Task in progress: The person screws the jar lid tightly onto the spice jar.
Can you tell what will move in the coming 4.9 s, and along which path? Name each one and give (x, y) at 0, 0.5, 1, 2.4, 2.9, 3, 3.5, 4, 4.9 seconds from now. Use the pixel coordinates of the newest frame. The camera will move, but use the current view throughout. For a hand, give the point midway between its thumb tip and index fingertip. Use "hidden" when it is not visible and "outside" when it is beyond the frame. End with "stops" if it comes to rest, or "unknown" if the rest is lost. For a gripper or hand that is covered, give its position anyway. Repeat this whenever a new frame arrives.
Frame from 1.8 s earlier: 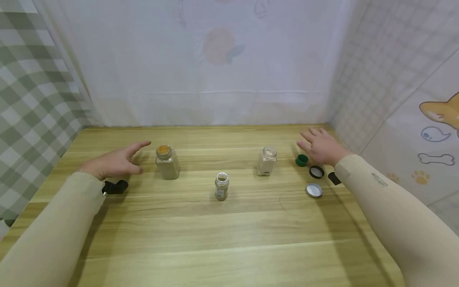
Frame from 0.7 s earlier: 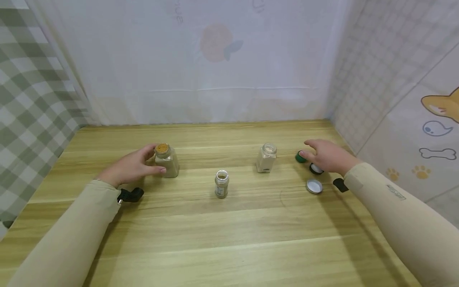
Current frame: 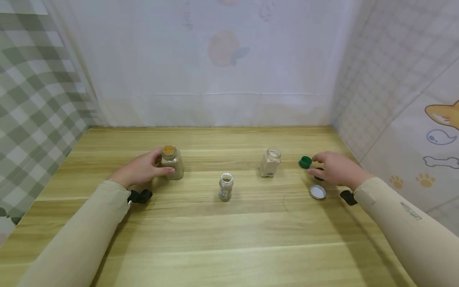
silver metal jar lid: (318, 192) (318, 192) (316, 191) (300, 144) (255, 139) (246, 139) (220, 140) (210, 140) (195, 142)
right hand: (316, 168) (319, 189) (323, 196) (305, 149) (260, 144) (252, 144) (225, 145) (215, 146) (201, 148)

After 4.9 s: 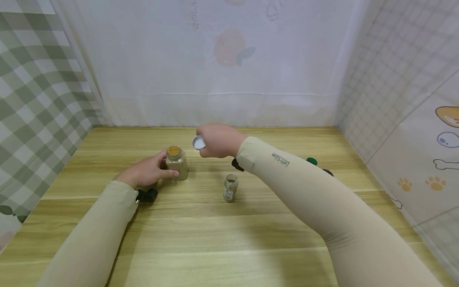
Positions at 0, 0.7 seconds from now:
silver metal jar lid: (199, 143) (189, 148)
right hand: (206, 148) (197, 152)

